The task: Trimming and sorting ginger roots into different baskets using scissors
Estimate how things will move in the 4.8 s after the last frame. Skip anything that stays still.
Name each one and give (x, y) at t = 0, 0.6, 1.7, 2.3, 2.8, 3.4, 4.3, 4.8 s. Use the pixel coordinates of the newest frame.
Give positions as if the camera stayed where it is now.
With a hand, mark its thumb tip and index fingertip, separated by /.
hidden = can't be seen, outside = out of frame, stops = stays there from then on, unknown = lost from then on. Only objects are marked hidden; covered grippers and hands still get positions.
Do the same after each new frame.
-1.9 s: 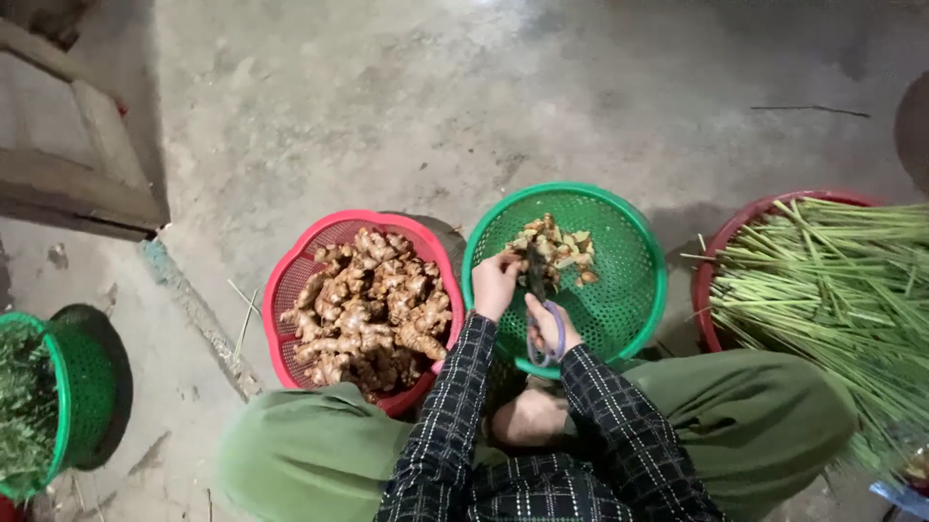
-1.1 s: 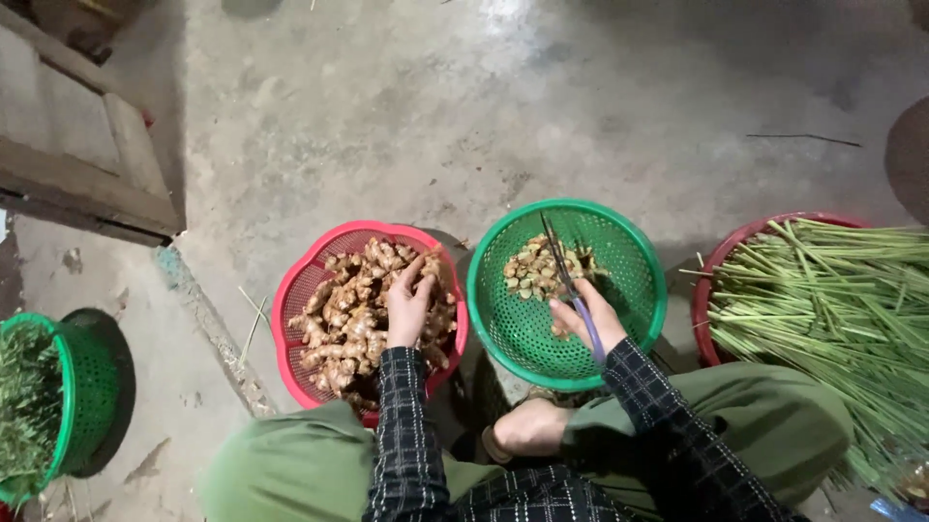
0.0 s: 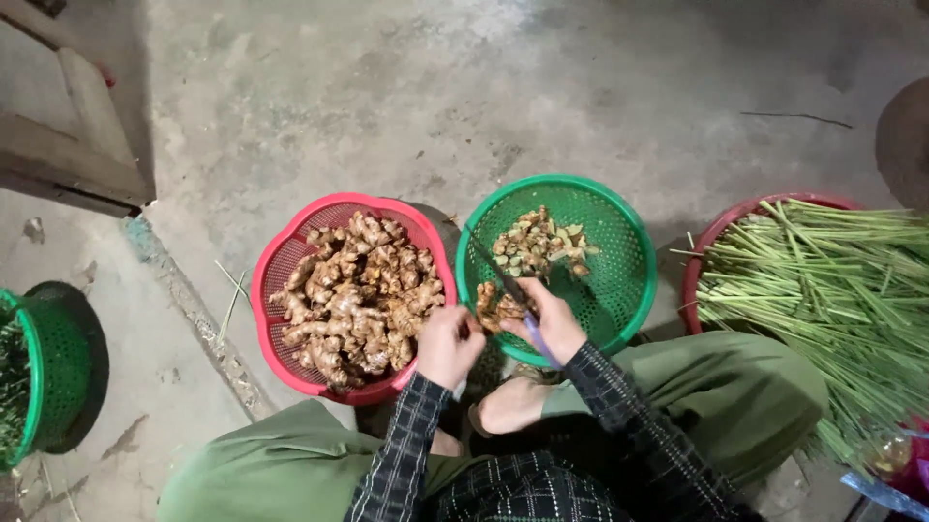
purple-handled scissors: (523, 304) (513, 314) (518, 310) (536, 332) (552, 353) (501, 326) (492, 334) (505, 332)
knobby ginger root: (498, 306) (484, 317) (483, 306) (434, 323) (440, 329) (403, 350) (383, 391) (389, 390)
left hand: (475, 326)/(473, 331) (492, 340)/(464, 296) (467, 315)/(456, 298) (405, 292)/(428, 285) (418, 293)/(437, 294) (386, 303)/(407, 298) (423, 339)/(430, 355) (421, 339)/(433, 351)
right hand: (501, 329)/(510, 286) (491, 332)/(493, 295) (494, 305)/(501, 282) (531, 363)/(536, 318) (537, 379)/(537, 344) (505, 358)/(491, 304) (501, 353)/(491, 302) (528, 338)/(504, 301)

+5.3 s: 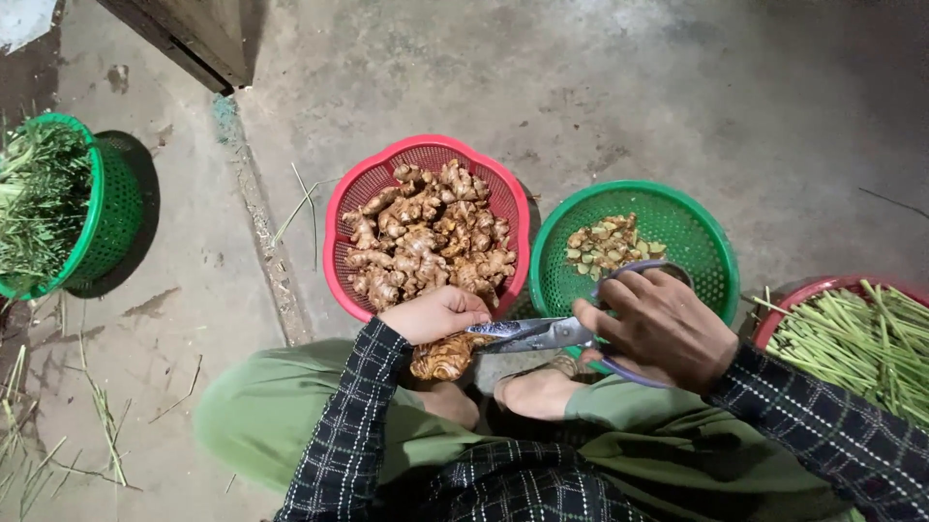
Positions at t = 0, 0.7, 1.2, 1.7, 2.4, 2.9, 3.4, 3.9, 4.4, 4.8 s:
purple-handled scissors: (578, 331) (574, 339) (547, 317) (536, 333) (567, 349) (585, 349) (573, 358) (567, 357) stops
knobby ginger root: (443, 354) (450, 354) (519, 320) (476, 326) (525, 289) (570, 291) (573, 295) (563, 302) (586, 310) (566, 296)
left hand: (484, 316)/(474, 334) (485, 314)/(485, 331) (503, 299)/(516, 286) (456, 285)/(471, 277) (512, 256)/(498, 247) (567, 266)/(558, 244) (576, 266)/(565, 251) (569, 275)/(557, 263) (595, 291)/(586, 268) (577, 270)/(562, 261)
right hand: (588, 348)/(600, 314) (581, 354)/(604, 326) (512, 334)/(531, 303) (525, 367)/(526, 330) (551, 350)/(552, 332) (571, 348)/(571, 337) (560, 357)/(557, 366) (563, 349)/(554, 358) (565, 341)/(551, 350) (550, 353)/(547, 368)

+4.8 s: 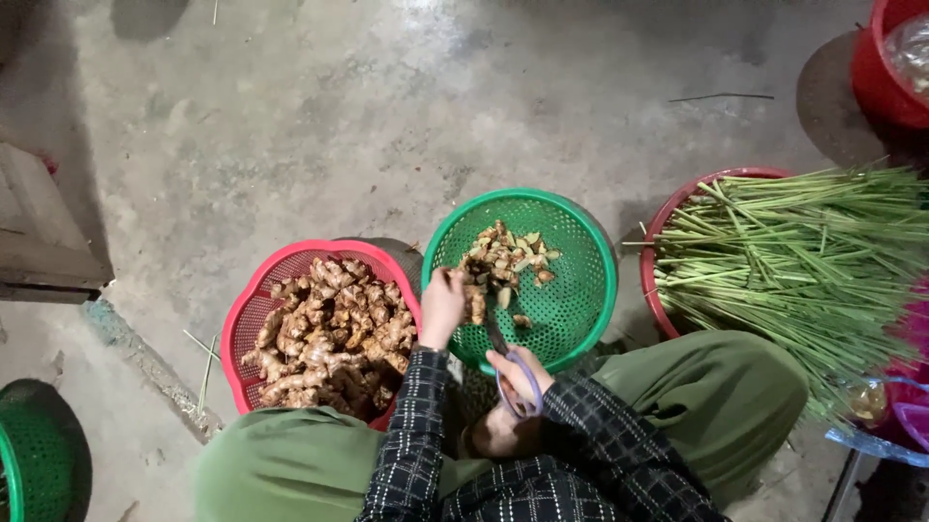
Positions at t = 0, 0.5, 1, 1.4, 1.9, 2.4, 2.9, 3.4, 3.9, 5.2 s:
purple-handled scissors: (502, 349) (504, 336) (492, 314) (491, 315) (497, 314) (492, 313) (497, 309) (492, 316) (492, 311) (492, 303)
knobby ginger root: (472, 299) (462, 291) (453, 283) (438, 271) (458, 278) (440, 266) (470, 282) (439, 266) (450, 269) (465, 280)
left hand: (467, 272)/(455, 270) (439, 284)/(431, 285) (426, 280)/(421, 274) (411, 277)/(404, 274) (448, 271)/(444, 270) (435, 276)/(421, 272) (480, 304)/(461, 294) (441, 276)/(428, 275) (451, 282)/(434, 273) (462, 287)/(462, 282)
right hand: (488, 355)/(495, 368) (488, 332)/(489, 336) (478, 308)/(479, 310) (477, 324)/(482, 322) (482, 318)/(494, 331) (479, 313)/(486, 316) (485, 306)/(487, 315) (482, 316)/(483, 328) (481, 307)/(483, 315) (488, 297)/(479, 320)

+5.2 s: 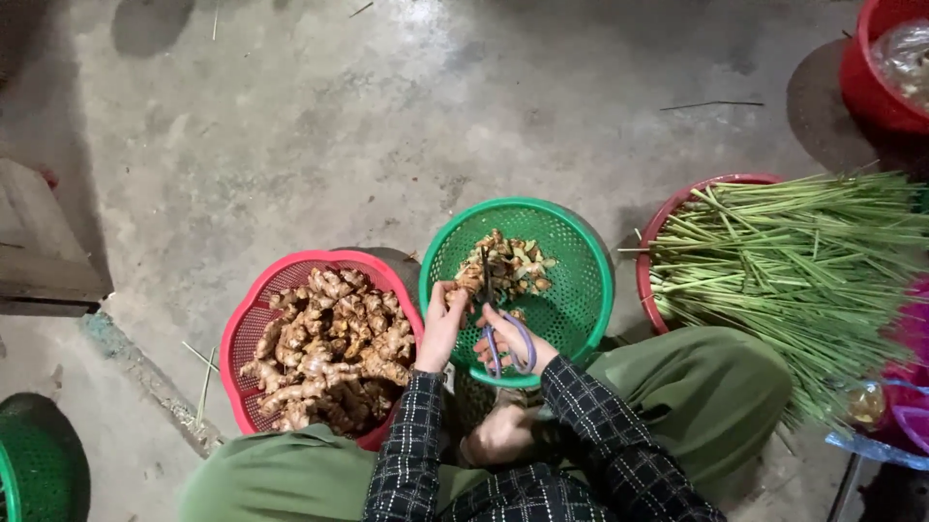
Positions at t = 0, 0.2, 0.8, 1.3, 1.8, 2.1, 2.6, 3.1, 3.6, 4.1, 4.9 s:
purple-handled scissors: (491, 307) (492, 309) (495, 326) (487, 337) (510, 299) (509, 302) (509, 305) (503, 311) (491, 331) (494, 324) (498, 313)
knobby ginger root: (463, 286) (461, 286) (462, 291) (463, 295) (484, 302) (487, 305) (477, 315) (459, 303) (439, 294) (460, 288) (456, 244)
left hand: (460, 292)/(460, 287) (451, 290)/(454, 291) (454, 282)/(452, 301) (458, 286)/(452, 296) (467, 308)/(476, 302) (478, 312)/(477, 304) (322, 298)/(322, 307) (444, 316)/(448, 296) (414, 277)/(419, 281) (430, 264)/(431, 270) (435, 225)/(437, 243)
right hand: (485, 302)/(478, 324) (486, 304)/(499, 312) (480, 331)/(483, 339) (475, 340)/(479, 353) (482, 310)/(488, 306) (477, 323)/(493, 304) (483, 320)/(488, 311) (480, 329)/(486, 296) (471, 344)/(474, 315) (477, 328)/(479, 322) (481, 313)/(478, 333)

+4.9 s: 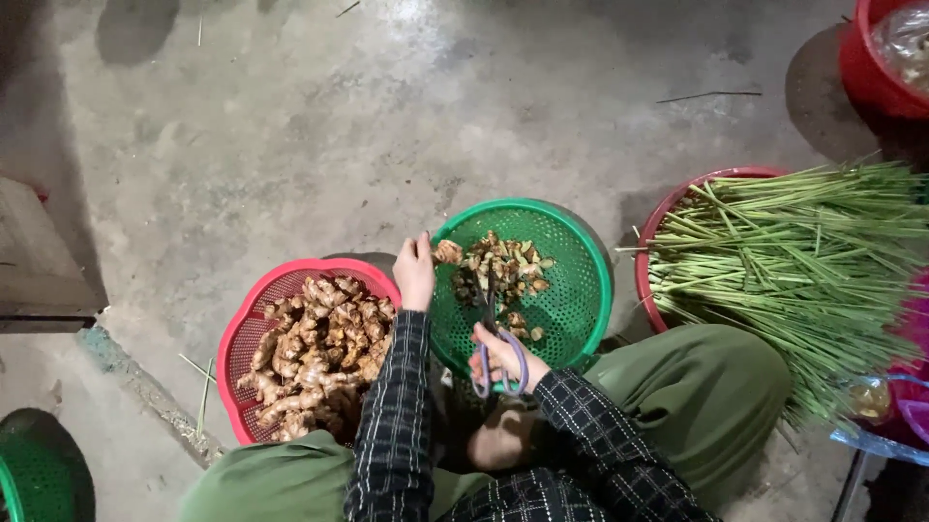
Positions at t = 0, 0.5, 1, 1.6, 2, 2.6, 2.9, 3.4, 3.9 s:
knobby ginger root: (446, 252) (466, 279) (465, 279) (465, 278) (470, 284) (461, 291) (463, 296) (454, 288) (458, 304)
left hand: (423, 235)/(425, 252) (456, 273)/(454, 283) (450, 268)/(448, 271) (457, 273)/(452, 280) (469, 288)/(464, 293) (443, 279)/(445, 284) (446, 281)/(453, 291) (440, 279)/(438, 280) (453, 287)/(454, 304)
right hand: (473, 323)/(471, 341) (471, 312)/(479, 326) (468, 339)/(476, 357) (470, 315)/(468, 343) (477, 315)/(470, 356) (472, 327)/(463, 351) (476, 318)/(464, 343) (473, 336)/(479, 361) (464, 329)/(463, 352)

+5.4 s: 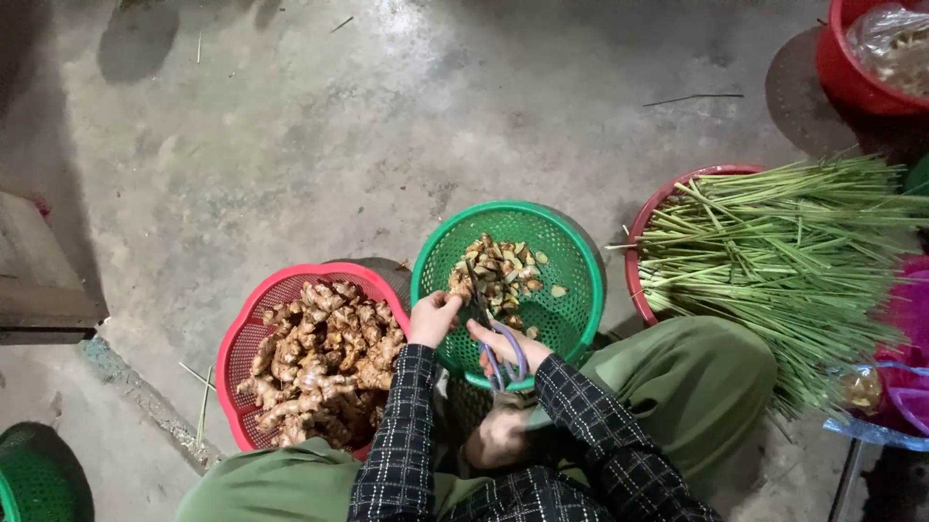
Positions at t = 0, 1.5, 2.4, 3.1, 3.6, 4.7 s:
purple-handled scissors: (488, 319) (499, 314) (491, 315) (495, 314) (492, 312) (487, 296)
left hand: (459, 300)/(456, 309) (482, 293)/(470, 289) (470, 285)/(462, 282) (457, 278)/(451, 267) (476, 287)/(469, 285) unknown
right hand: (469, 322)/(478, 334) (482, 311)/(486, 334) (470, 316)/(485, 321) (477, 314)/(488, 332) (470, 312)/(495, 313) (466, 311)/(479, 314)

